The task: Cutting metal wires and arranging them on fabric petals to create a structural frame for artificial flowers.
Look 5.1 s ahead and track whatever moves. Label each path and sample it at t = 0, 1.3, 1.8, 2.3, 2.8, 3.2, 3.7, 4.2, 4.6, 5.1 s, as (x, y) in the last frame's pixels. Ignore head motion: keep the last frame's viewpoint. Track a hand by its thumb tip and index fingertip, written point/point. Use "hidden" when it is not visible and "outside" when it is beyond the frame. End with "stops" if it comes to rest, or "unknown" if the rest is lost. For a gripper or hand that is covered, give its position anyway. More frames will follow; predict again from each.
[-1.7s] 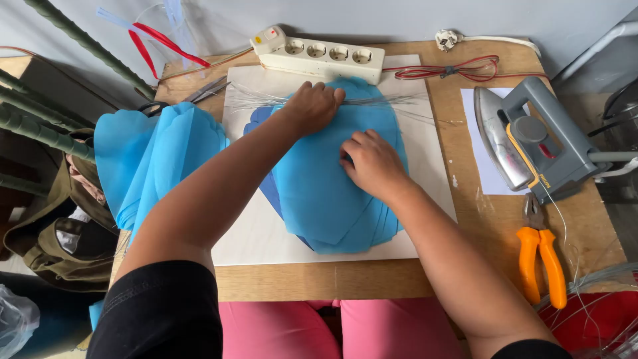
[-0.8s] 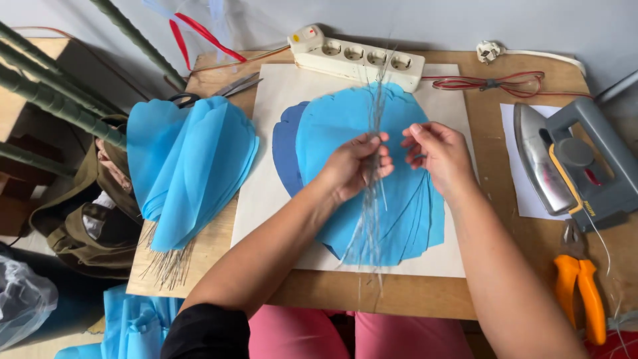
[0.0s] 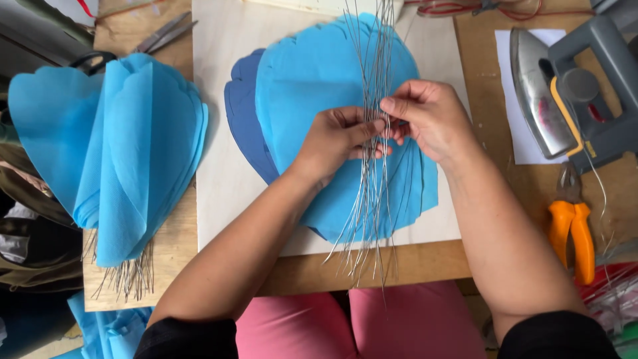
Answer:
bundle of thin metal wires: (373, 135) (360, 134) (369, 133) (365, 135) (368, 135) (351, 126) (372, 132) (373, 134) (358, 127) (321, 105)
left hand: (389, 122)/(389, 127) (369, 114)/(374, 111) (380, 122)/(381, 127) (376, 116)/(379, 114) (380, 120)/(381, 121) (363, 107)/(364, 103) (386, 124)/(388, 124) (389, 126)/(390, 130) (368, 111)/(372, 109) (329, 81)/(335, 80)
right hand: (382, 101)/(386, 108) (431, 68)/(430, 71) (374, 108)/(375, 106) (380, 119)/(387, 123) (402, 98)/(401, 93) (414, 114)/(419, 115) (385, 97)/(389, 108) (386, 97)/(389, 106) (511, 37)/(507, 46) (435, 82)/(434, 86)

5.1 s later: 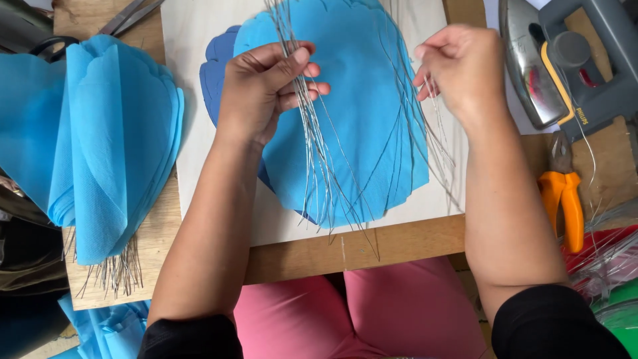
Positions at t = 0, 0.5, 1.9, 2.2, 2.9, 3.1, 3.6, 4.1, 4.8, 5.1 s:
bundle of thin metal wires: (299, 82) (319, 83) outside outside (335, 3) (346, 65) (336, 99) (317, 100) (324, 111) (321, 110)
left hand: (306, 54)/(313, 53) (328, 62)/(338, 55) outside outside unknown
right hand: (420, 53)/(419, 57) (329, 10)/(334, 18) unknown

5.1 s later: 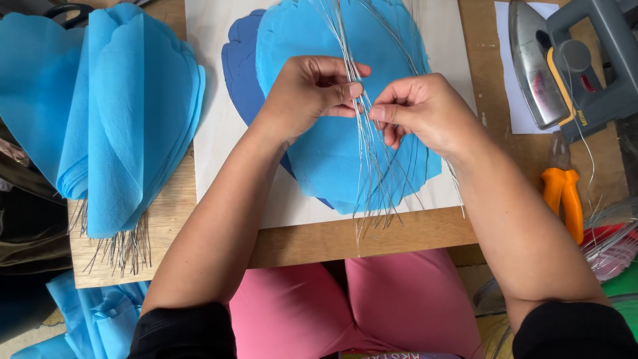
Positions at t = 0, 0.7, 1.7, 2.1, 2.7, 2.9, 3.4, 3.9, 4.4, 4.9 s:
bundle of thin metal wires: (356, 95) (341, 92) (350, 99) (345, 97) (349, 98) (348, 94) (345, 92) (351, 94) stops
left hand: (363, 90)/(365, 85) (347, 80)/(353, 67) (358, 92)/(355, 89) (354, 90)/(356, 78) (359, 88)/(353, 83) (357, 88)/(360, 72) (354, 83)/(353, 69) (356, 87)/(360, 72) stops
right hand: (369, 113)/(373, 120) (431, 91)/(435, 92) (367, 109)/(371, 115) (446, 58)/(446, 62) (368, 105)/(372, 112) (420, 80)/(418, 81) (412, 84)/(420, 85) (353, 104)/(356, 102) (374, 92)/(377, 92) (406, 72)/(409, 66)

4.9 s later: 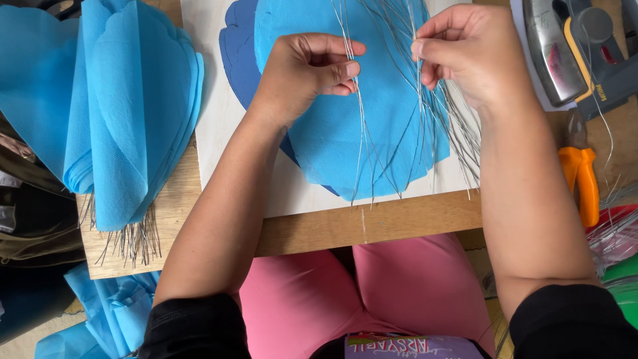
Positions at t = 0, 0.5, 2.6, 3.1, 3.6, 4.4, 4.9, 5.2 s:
bundle of thin metal wires: (355, 76) (354, 77) hidden outside outside hidden hidden hidden
straight thin metal wire: hidden hidden (353, 73) (364, 71) (429, 162) stops
long curved metal wire: hidden hidden hidden hidden outside (431, 160) (409, 154) (388, 153)
left hand: (361, 69)/(363, 50) (359, 68)/(361, 50) (341, 56)/(331, 44) (344, 33)/outside (396, 109)/(397, 65) (501, 247)/(489, 209) (469, 232)/(467, 226) (474, 233)/(473, 229)
right hand: (413, 49)/(416, 42) (355, 86)/(361, 90) unknown

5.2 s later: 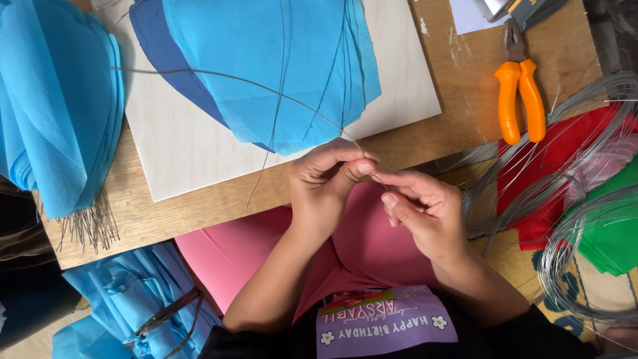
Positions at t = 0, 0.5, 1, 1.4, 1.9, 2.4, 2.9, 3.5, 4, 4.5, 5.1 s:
long curved metal wire: (279, 95) (293, 86) (273, 130) (280, 108) (287, 131) (301, 102) (298, 101) (316, 110) (318, 112) (327, 114) (313, 101)
left hand: (374, 161)/(374, 158) (380, 164)/(376, 151) (373, 163)/(366, 153) (377, 163)/(372, 157) (380, 159)/(375, 158) (382, 163)/(377, 157) (358, 138)/(356, 138) (363, 142)/(366, 151) (321, 114)/(330, 115) (331, 115)/(339, 118) (307, 89)/(316, 91)
right hand: (383, 195)/(375, 177) (388, 189)/(378, 175) (383, 189)/(374, 177) (383, 193)/(376, 181) (391, 179)/(378, 177) (383, 193)/(370, 193) (383, 195)/(369, 186) (371, 181)/(359, 193) (371, 180)/(355, 189) (366, 185)/(345, 179) (367, 182)/(345, 176)

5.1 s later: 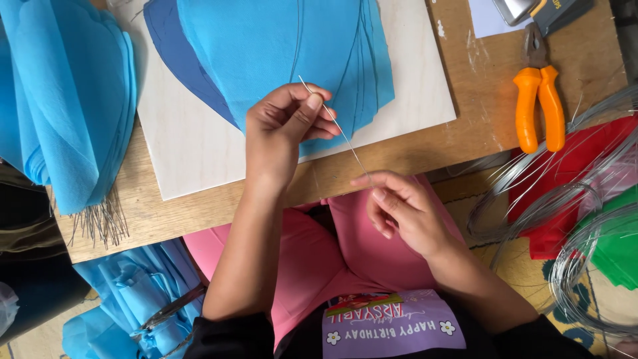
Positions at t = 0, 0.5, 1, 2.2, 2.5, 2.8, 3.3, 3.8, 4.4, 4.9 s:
straight thin metal wire: (293, 72) (293, 72) (293, 72) (360, 113) (356, 84) (348, 80) (354, 86) (347, 88) stops
long curved metal wire: (324, 107) (335, 118) (371, 88) (352, 106) (352, 76) (346, 73) (351, 75) (345, 80) (344, 82) (340, 83)
left hand: (318, 94)/(328, 97) (322, 95)/(336, 90) (287, 78)/(282, 63) (373, 116)/(359, 83) (362, 66)/(362, 42) (357, 69)/(359, 49) (363, 82)/(367, 64) (355, 84)/(360, 76) (356, 89)/(358, 79) (354, 89)/(355, 79)
right hand: (376, 189)/(354, 182) (374, 188)/(352, 181) (405, 148)/(387, 147) (396, 138)/(388, 135) (382, 143)/(372, 141) (370, 144)/(364, 143) (372, 144)/(362, 144) (365, 148)/(357, 150) (365, 149)/(356, 156) (363, 150)/(354, 160)

